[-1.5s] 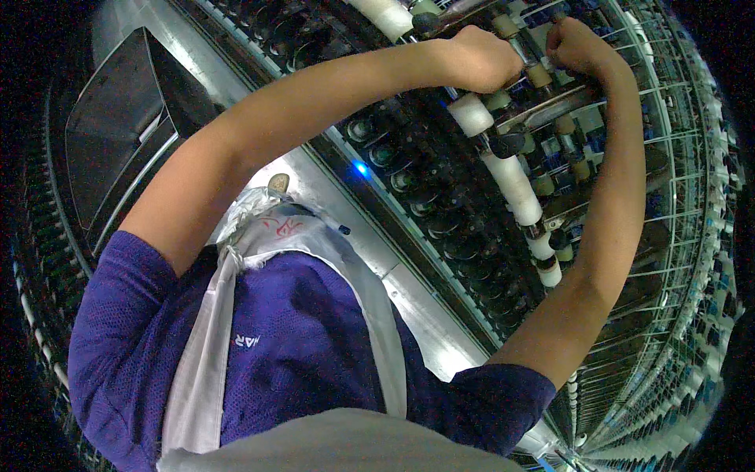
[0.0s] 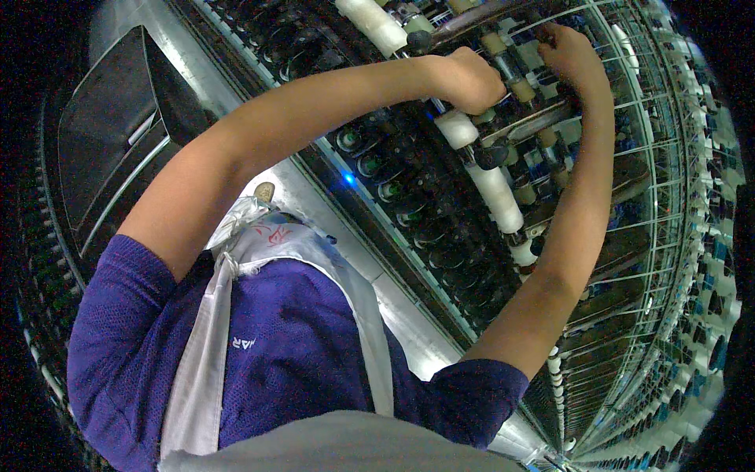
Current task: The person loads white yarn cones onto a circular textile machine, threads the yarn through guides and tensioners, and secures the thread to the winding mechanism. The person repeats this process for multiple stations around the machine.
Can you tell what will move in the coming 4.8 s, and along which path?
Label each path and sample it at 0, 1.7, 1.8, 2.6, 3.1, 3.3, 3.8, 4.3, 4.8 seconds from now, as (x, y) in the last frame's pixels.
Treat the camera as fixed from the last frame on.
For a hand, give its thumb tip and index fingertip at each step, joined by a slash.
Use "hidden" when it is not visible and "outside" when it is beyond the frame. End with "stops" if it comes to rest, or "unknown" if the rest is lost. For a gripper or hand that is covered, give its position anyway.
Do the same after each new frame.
metal bin cart: (120, 136) (91, 121) (90, 118) hidden hidden hidden hidden hidden hidden
left hand: (473, 98)/(482, 96) (119, 212)/(105, 178) (118, 207)/(103, 174) (92, 84)/(90, 65) unknown
right hand: (541, 42)/(542, 30) (184, 132)/(161, 113) (183, 125)/(161, 107) (146, 24)/(132, 17) unknown

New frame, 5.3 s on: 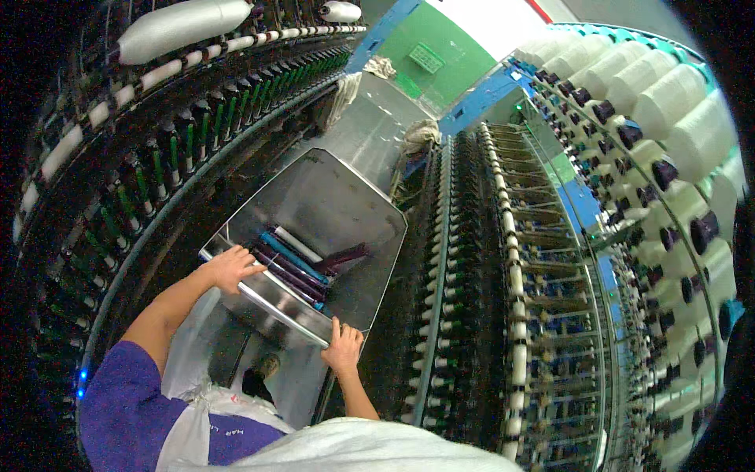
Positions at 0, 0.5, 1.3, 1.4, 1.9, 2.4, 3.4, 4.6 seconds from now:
metal bin cart: (309, 245) (351, 189) (374, 166) (381, 166) (379, 162) (379, 162) (379, 162) (401, 119)
left hand: (238, 290)/(264, 268) (296, 222)/(318, 202) (338, 156)/(350, 149) (360, 158)/(370, 155) (637, 331)/(655, 307) (695, 323)/(702, 310) (395, 217)/(399, 202) (370, 126)/(385, 119)
right hand: (326, 347)/(337, 317) (372, 263)/(377, 238) (445, 263)/(449, 257) (479, 288)/(484, 282) (632, 334)/(649, 340) (595, 363)/(608, 353) (421, 226)/(431, 218) (419, 160)/(418, 145)

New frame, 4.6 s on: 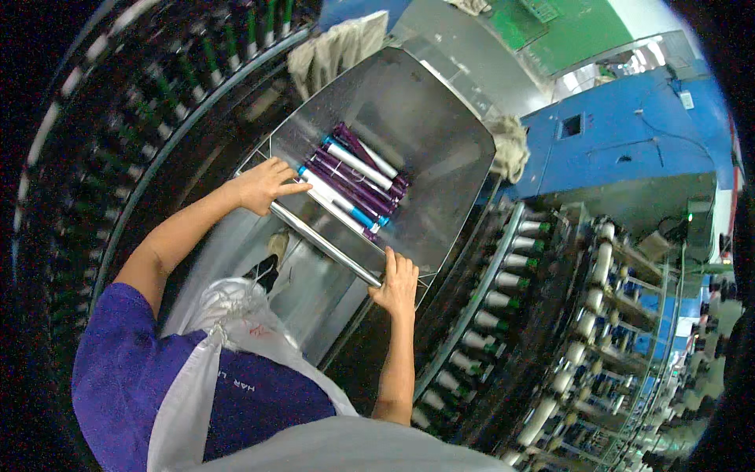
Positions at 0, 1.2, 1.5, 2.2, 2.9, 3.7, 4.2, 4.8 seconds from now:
metal bin cart: (372, 171) (493, 49) (510, 47) (532, 46) (550, 48) (542, 29) hidden hidden
left hand: (268, 208)/(308, 190) (458, 39)/(480, 38) (480, 35)/(499, 37) (512, 35)/(526, 37) (534, 36)/(544, 37) (453, 10)/(449, 10) outside outside
right hand: (373, 288)/(387, 252) (498, 91)/(507, 80) (512, 83)/(519, 74) (537, 71)/(542, 65) (544, 51)/(549, 48) (528, 33)/(530, 32) (495, 0)/(495, 1) outside

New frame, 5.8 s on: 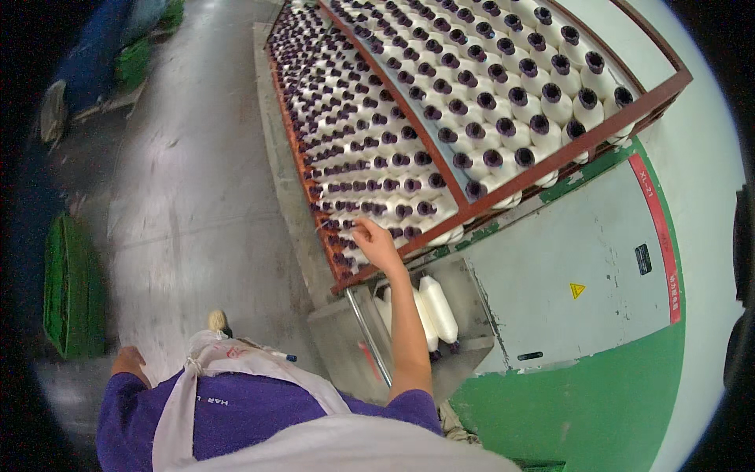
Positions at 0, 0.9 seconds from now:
left hand: (139, 366)/(135, 355) (453, 52)/(452, 53)
right hand: (354, 235)/(356, 221) (366, 153)/(370, 151)

